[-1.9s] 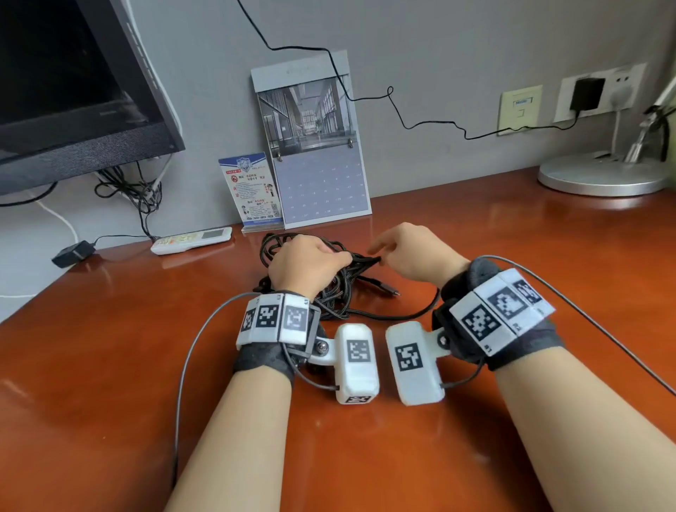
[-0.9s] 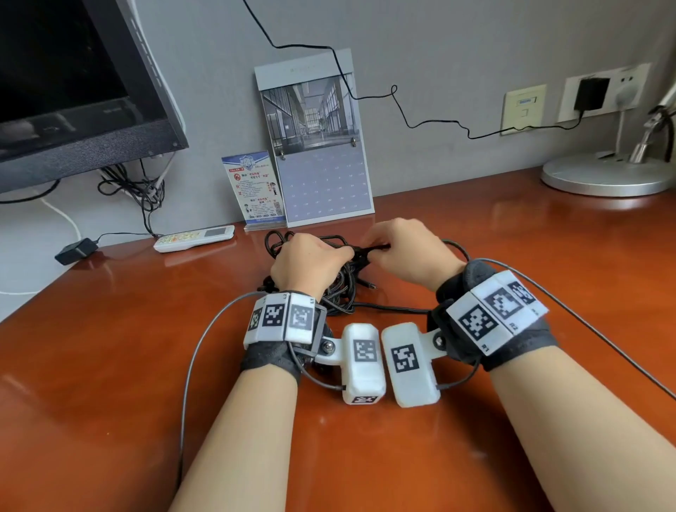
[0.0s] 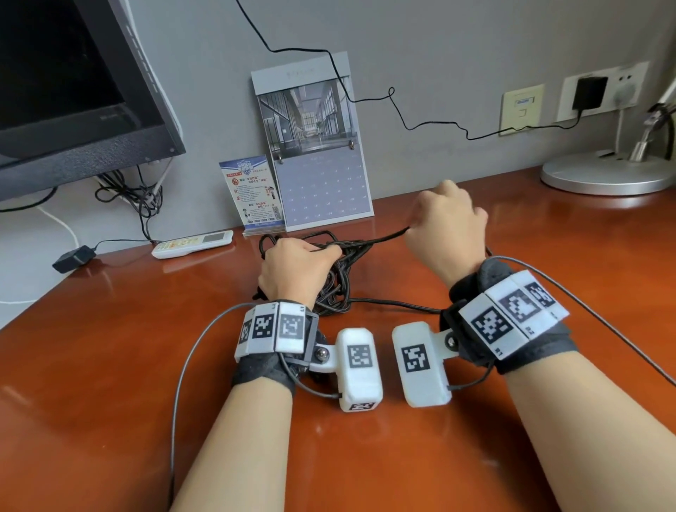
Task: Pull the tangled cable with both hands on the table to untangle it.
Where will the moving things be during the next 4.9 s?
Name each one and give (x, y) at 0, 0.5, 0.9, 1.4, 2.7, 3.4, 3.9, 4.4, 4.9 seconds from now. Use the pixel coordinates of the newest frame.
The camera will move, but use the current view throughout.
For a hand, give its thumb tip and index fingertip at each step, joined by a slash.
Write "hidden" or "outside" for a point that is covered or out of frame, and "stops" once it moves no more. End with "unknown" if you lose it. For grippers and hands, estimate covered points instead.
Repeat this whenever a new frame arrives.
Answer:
tangled black cable: (333, 274) (333, 279) (322, 273) (324, 280) (329, 284) (331, 291) (335, 292) (334, 294) (335, 298)
left hand: (335, 242)/(327, 261) (345, 242)/(335, 251) (319, 238)/(314, 253) (328, 244)/(321, 252) (337, 258)/(330, 256) (343, 265)/(339, 260) (339, 266)/(336, 238) (349, 268)/(350, 244) (345, 271)/(351, 252)
right hand: (420, 221)/(413, 215) (368, 236)/(365, 237) (423, 199)/(416, 194) (363, 247)/(359, 246) (363, 280)/(363, 286) (350, 289)/(372, 297) (360, 256)/(356, 257) (352, 262)/(353, 263) (356, 260)/(355, 257)

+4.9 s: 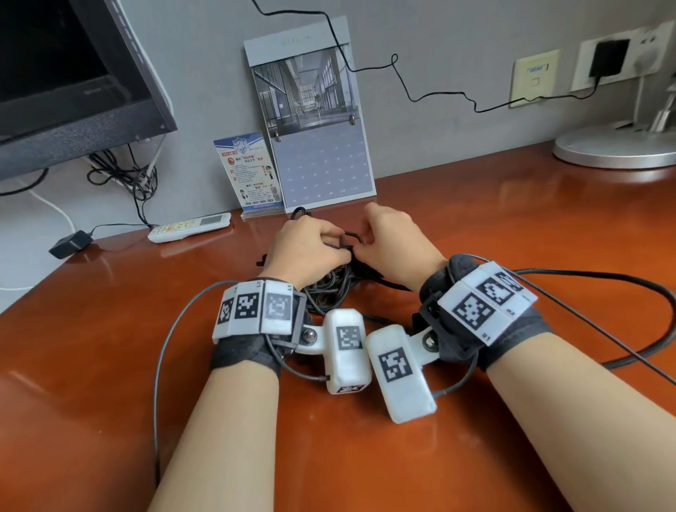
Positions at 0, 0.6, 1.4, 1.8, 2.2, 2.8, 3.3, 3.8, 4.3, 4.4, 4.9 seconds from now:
tangled black cable: (335, 280) (342, 281) (331, 275) (332, 258) (336, 249) (352, 213) (368, 206) (380, 213) (388, 217) (389, 218) (381, 218)
left hand: (345, 251)/(352, 232) (344, 247)/(337, 245) (334, 247)/(341, 246) (323, 226)/(328, 225) (333, 219)/(328, 222) (332, 151)/(341, 155) (343, 172)/(346, 155) (373, 155)/(391, 162) (377, 161)/(390, 148) (373, 148)/(396, 144) (348, 120)/(365, 84)
right hand: (357, 239)/(356, 236) (358, 265)/(375, 270) (489, 176)/(491, 166) (405, 245)/(404, 252) (388, 218)/(363, 213) (378, 161)/(375, 161) (409, 153)/(399, 150) (410, 178)/(403, 180) (401, 183)/(399, 169) (409, 176)/(415, 169) (415, 181)/(411, 171)

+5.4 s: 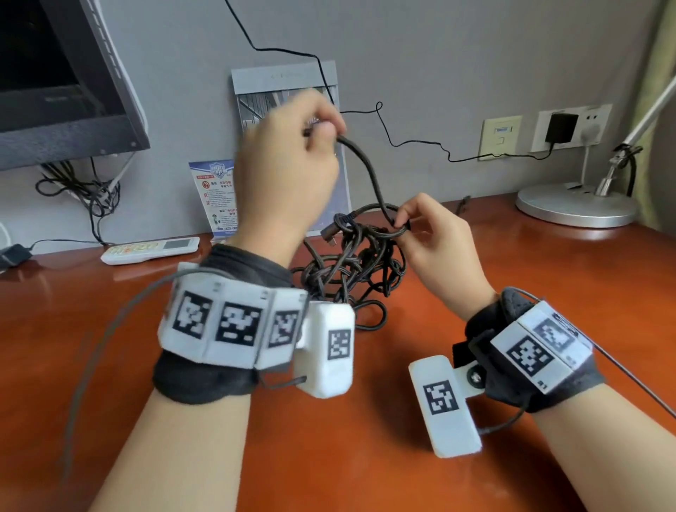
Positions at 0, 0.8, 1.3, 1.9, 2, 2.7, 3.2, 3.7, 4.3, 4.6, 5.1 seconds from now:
tangled black cable: (357, 264) (366, 270) (351, 271) (358, 266) (368, 277) (356, 273) (350, 276) (365, 272) (358, 268) (355, 269) (370, 259)
left hand: (320, 122)/(346, 128) (367, 192)/(375, 180) (203, 101)/(206, 84) (328, 158)/(352, 158) (374, 199)/(401, 189) (271, 154)/(276, 173) (178, 161)/(186, 184) (370, 198)/(376, 189) (366, 199)/(364, 204) (363, 203)/(338, 234) (341, 115)/(316, 169)
right hand: (401, 232)/(398, 228) (399, 229)/(396, 225) (397, 239)/(406, 236) (409, 242)/(399, 235) (406, 239)/(400, 235) (408, 239)/(412, 238) (406, 236)/(409, 235) (406, 239)/(401, 235) (395, 239)/(391, 235) (404, 242)/(391, 237) (432, 235)/(423, 233)

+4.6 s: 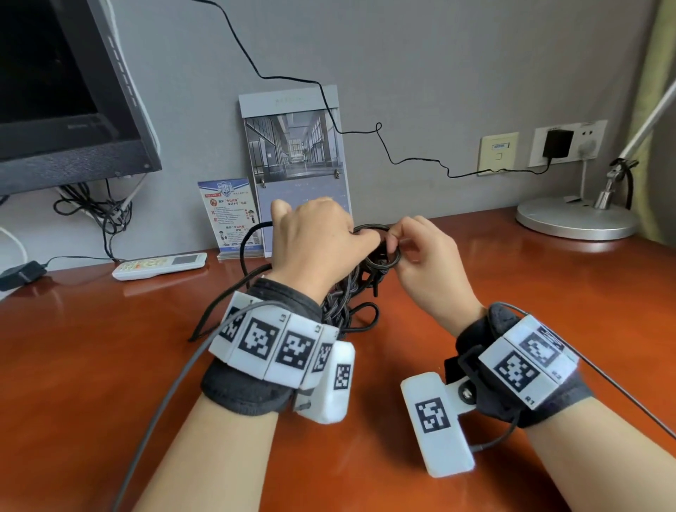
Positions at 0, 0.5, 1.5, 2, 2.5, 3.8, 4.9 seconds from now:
tangled black cable: (355, 283) (369, 274) (413, 281) (434, 295) (416, 311) (378, 285) (352, 264)
left hand: (362, 220)/(338, 250) (339, 140)/(316, 191) (289, 197)/(293, 198) (300, 207)/(335, 209) (281, 207)/(309, 194) (242, 297)/(274, 270) (358, 309)/(362, 302)
right hand: (403, 257)/(389, 252) (429, 250)/(421, 248) (439, 232)/(442, 216) (438, 239)/(442, 220) (376, 272)/(391, 266) (407, 291)/(393, 271) (391, 285)/(373, 283)

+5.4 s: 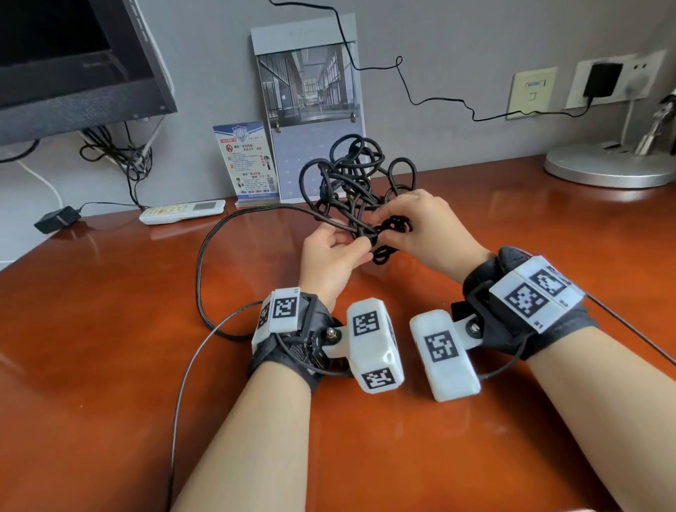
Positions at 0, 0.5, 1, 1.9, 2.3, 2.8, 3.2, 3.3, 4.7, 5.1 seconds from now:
tangled black cable: (355, 192) (356, 186) (373, 227) (392, 223) (386, 231) (374, 231) (369, 245) (363, 245) (358, 239) (360, 238)
left hand: (368, 240)/(364, 226) (363, 225)/(362, 215) (352, 226)/(369, 226) (363, 138)/(375, 152) (361, 168)/(377, 178) (358, 163)/(365, 178) (389, 192)/(400, 196) (378, 190)/(386, 195) (361, 177)/(383, 174) (363, 181)/(382, 179)
right hand: (381, 233)/(368, 218) (375, 215)/(367, 211) (380, 222)/(375, 212) (416, 188)/(407, 178) (404, 184)/(409, 178) (402, 192)/(407, 198) (389, 206)/(398, 210) (382, 203)/(390, 204) (373, 167)/(396, 174) (407, 165)/(393, 153)

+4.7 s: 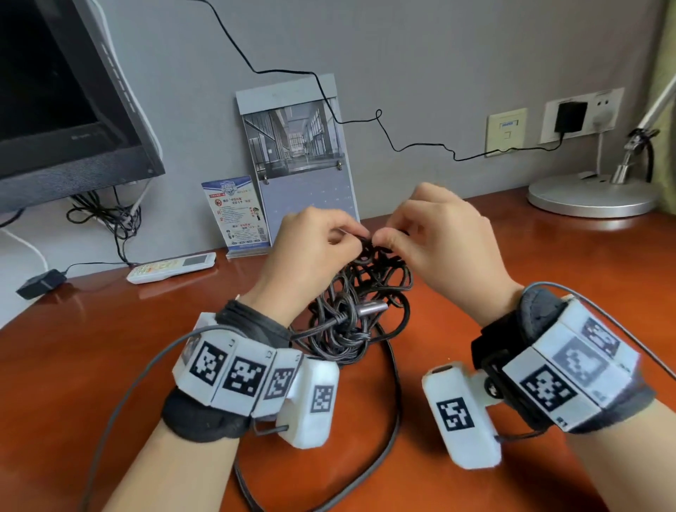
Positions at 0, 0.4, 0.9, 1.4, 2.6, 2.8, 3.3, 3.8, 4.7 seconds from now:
tangled black cable: (354, 301) (356, 298) (363, 299) (351, 306) (334, 318) (342, 312) (338, 311) (335, 310) (328, 314)
left hand: (352, 237)/(374, 232) (354, 240)/(374, 236) (358, 236)/(376, 232) (346, 244)/(364, 240) (363, 273)/(369, 264) (364, 264)/(366, 261) (356, 272)/(357, 271) (348, 273)/(357, 276) (341, 283)/(348, 283)
right hand: (364, 228)/(387, 232) (398, 222)/(382, 211) (394, 227)/(400, 228) (393, 237)/(378, 217) (371, 259)/(370, 260) (384, 239)/(389, 236) (403, 251)/(379, 235) (428, 213)/(428, 227) (428, 230)/(429, 234)

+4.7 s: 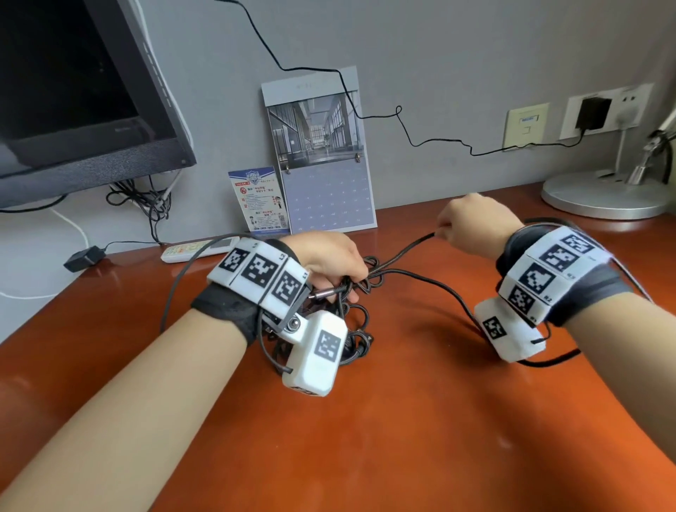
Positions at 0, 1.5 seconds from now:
tangled black cable: (343, 301) (312, 307)
left hand: (356, 276)/(362, 274) (308, 259)/(321, 256)
right hand: (438, 229)/(439, 231) (333, 257)/(351, 262)

